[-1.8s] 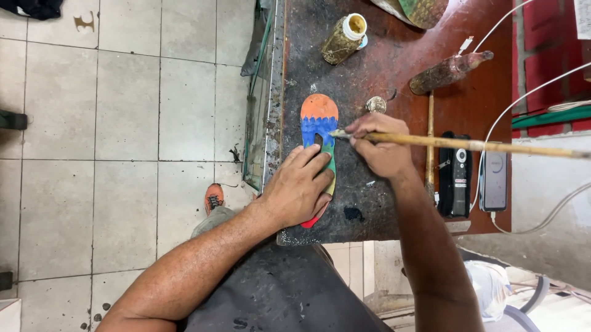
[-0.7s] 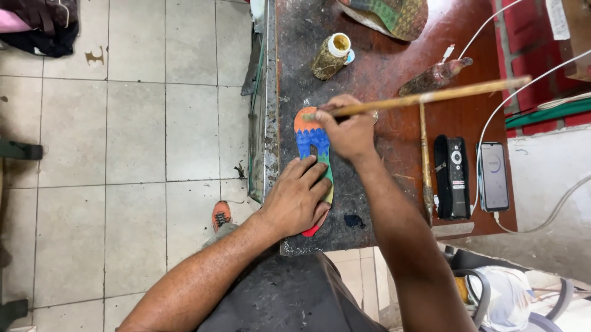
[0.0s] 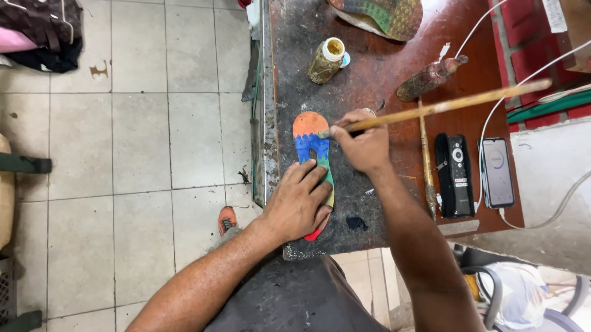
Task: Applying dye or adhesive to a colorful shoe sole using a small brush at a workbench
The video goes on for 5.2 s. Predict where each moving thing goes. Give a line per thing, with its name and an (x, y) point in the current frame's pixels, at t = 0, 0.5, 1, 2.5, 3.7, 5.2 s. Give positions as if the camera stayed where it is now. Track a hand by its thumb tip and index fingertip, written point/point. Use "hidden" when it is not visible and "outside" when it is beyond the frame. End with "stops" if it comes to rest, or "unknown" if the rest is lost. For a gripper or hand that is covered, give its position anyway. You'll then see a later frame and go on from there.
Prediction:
long wooden-handled brush: (434, 109) (440, 98) (420, 84) (376, 120) (431, 155) (444, 141)
crusty glue jar with white neck: (326, 61) (326, 61) (326, 61) (334, 74) (328, 62) (328, 62)
left hand: (334, 210)/(331, 185) (330, 209)/(335, 178) (328, 210)/(335, 180) (333, 90)/(335, 58) (293, 168)/(288, 107) (300, 199)/(295, 121)
right hand: (328, 129)/(338, 127) (337, 127)/(347, 127) (321, 95)/(333, 95) (344, 85)/(346, 79) (339, 161)/(347, 153) (350, 154)/(359, 158)

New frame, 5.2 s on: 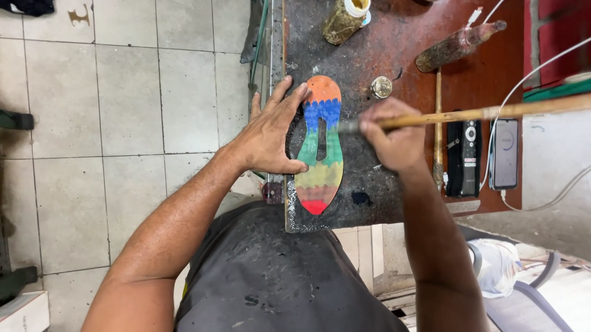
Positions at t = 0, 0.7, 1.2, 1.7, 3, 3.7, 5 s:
long wooden-handled brush: (464, 115) (464, 155) (467, 91) (475, 71) (407, 177) (457, 84) (506, 129)
crusty glue jar with white neck: (344, 19) (344, 19) (344, 19) (344, 19) (344, 19) (344, 19) (353, 36)
left hand: (304, 170)/(304, 83) (303, 170)/(306, 85) (302, 170)/(305, 87) (302, 170)/(305, 87) (311, 169)/(290, 74) (303, 176)/(280, 93) (339, 56)/(353, 17)
right hand: (360, 125)/(369, 130) (360, 125)/(367, 130) (367, 110)/(378, 108) (370, 79)/(385, 80) (321, 130)/(324, 132) (349, 72)/(364, 75) (415, 79)/(420, 72)

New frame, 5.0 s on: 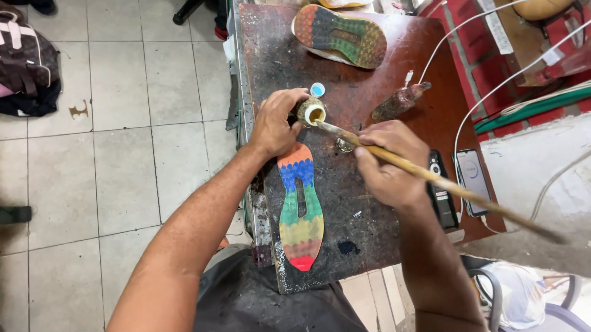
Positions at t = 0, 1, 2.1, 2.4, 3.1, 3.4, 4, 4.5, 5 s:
long wooden-handled brush: (439, 180) (444, 136) (417, 190) (417, 186) (396, 222) (429, 234) (421, 189) (422, 173) (387, 229)
crusty glue jar with white neck: (309, 112) (300, 97) (300, 118) stops
left hand: (303, 126)/(307, 98) (303, 116)/(280, 72) (293, 257)/(284, 219) (294, 259)/(284, 219) (296, 262)/(283, 219) (293, 262)/(287, 222) (299, 257)/(284, 219) (299, 259)/(277, 220) (299, 259)/(276, 220)
right hand: (358, 148)/(360, 142) (449, 131)/(439, 124) (339, 195)/(346, 198) (332, 189)/(338, 187) (349, 218)/(351, 223) (358, 216)/(361, 221) (340, 206)/(347, 210) (341, 161)/(349, 168) (318, 206)/(319, 214)

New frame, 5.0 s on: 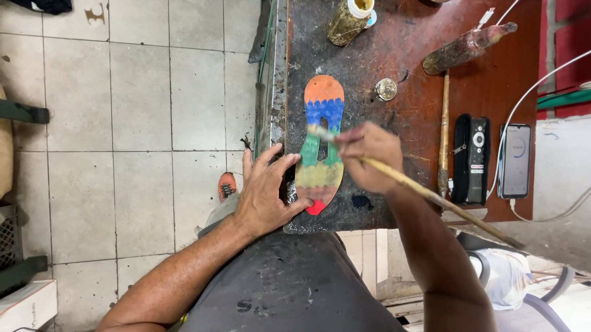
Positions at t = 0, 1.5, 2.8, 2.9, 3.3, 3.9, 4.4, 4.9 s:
long wooden-handled brush: (416, 187) (564, 47) (486, 52) (449, 55) (518, 194) (442, 171) (435, 143) (437, 119)
crusty glue jar with white neck: (349, 20) (349, 20) (352, 20) (354, 22) (351, 35) stops
left hand: (311, 202)/(294, 156) (321, 142)/(306, 86) (348, 48)/outside (347, 49)/outside (307, 35)/(299, 4) (306, 212)/(281, 158) (307, 216)/(275, 169) (308, 218)/(272, 174)
right hand: (343, 150)/(342, 158) (455, 34)/(444, 26) (463, 32)/(472, 35) (450, 37)/(438, 49) (549, 183)/(509, 203) (349, 166)/(362, 166) (332, 178)/(345, 174) (338, 138)/(352, 138)

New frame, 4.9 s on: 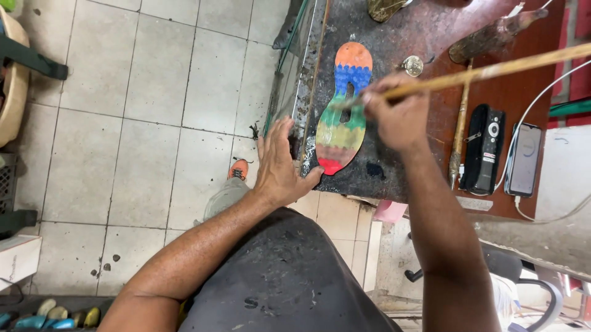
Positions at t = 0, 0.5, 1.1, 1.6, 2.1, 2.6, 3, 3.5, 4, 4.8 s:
long wooden-handled brush: (462, 77) (458, 92) (450, 164) (450, 189) (443, 201) (432, 179) (430, 165) (454, 176) (460, 116) (452, 127)
left hand: (319, 172)/(292, 122) (316, 170)/(293, 120) (301, 163)/(292, 122) (300, 163)/(297, 130) (306, 164)/(305, 136) (321, 168)/(304, 130) (321, 173)/(305, 129) (322, 172)/(304, 129) stops
right hand: (362, 91)/(376, 94) (348, 140)/(358, 137) (354, 170)/(361, 175) (359, 180)/(365, 185) (365, 186)/(373, 190) (357, 165)/(366, 167) (355, 142)/(360, 148) (360, 153)/(371, 156) (364, 120)/(375, 122) (371, 147)/(384, 146)

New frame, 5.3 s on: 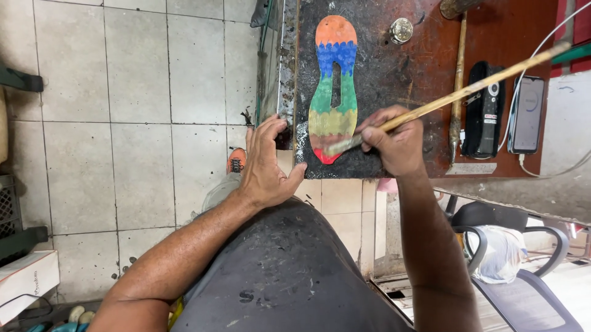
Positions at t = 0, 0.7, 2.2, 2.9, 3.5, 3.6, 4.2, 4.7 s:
long wooden-handled brush: (448, 99) (492, 140) (520, 17) (482, 167) (453, 141) (456, 134) (468, 158) (472, 195)
left hand: (300, 166)/(285, 124) (289, 145)/(267, 98) outside outside (320, 140)/(310, 87) (327, 166)/(321, 110) (329, 167)/(319, 119) (328, 168)/(319, 122)
right hand: (364, 129)/(377, 126) (460, 139)/(443, 141) outside (414, 149)/(422, 140) (392, 121)/(401, 124) (386, 110)/(398, 111) (395, 129)/(401, 132) (394, 164)/(392, 169)

